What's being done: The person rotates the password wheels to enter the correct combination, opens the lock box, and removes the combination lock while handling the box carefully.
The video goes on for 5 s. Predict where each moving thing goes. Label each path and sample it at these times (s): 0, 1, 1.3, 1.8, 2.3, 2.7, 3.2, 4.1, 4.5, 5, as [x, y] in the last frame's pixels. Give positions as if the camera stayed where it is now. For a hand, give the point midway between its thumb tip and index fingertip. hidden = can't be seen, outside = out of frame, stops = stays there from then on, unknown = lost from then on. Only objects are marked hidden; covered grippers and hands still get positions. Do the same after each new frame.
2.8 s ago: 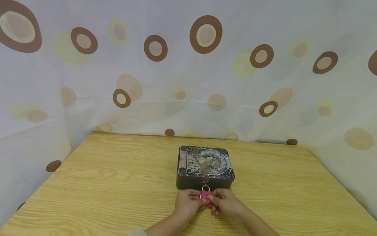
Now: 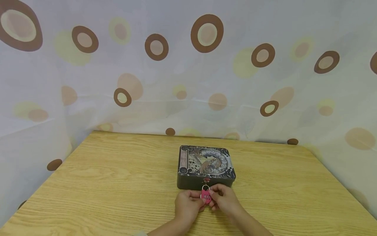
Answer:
pink combination padlock: [206, 196] [205, 197] [205, 197] [204, 197] [204, 196] [205, 196] [206, 195] [208, 196] [213, 198] [219, 199]
left hand: [209, 195] [209, 195] [207, 195] [206, 195] [206, 195] [207, 194] [207, 194] [209, 194] [213, 196] [219, 198]
right hand: [212, 189] [212, 189] [211, 188] [211, 187] [213, 187] [215, 187] [215, 186] [218, 187] [221, 188] [226, 190]

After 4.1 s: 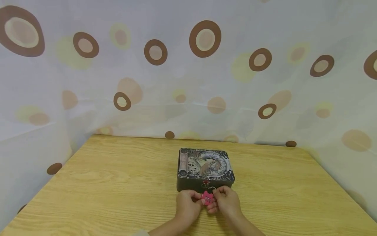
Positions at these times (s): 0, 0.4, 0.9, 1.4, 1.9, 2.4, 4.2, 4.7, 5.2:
pink combination padlock: [208, 198] [212, 200] [218, 201] [224, 203] [234, 204] [244, 201] [248, 189] stops
left hand: [208, 196] [212, 198] [218, 200] [225, 201] [235, 203] [244, 200] unknown
right hand: [217, 189] [221, 190] [226, 192] [231, 194] [241, 195] [250, 191] [253, 182] stops

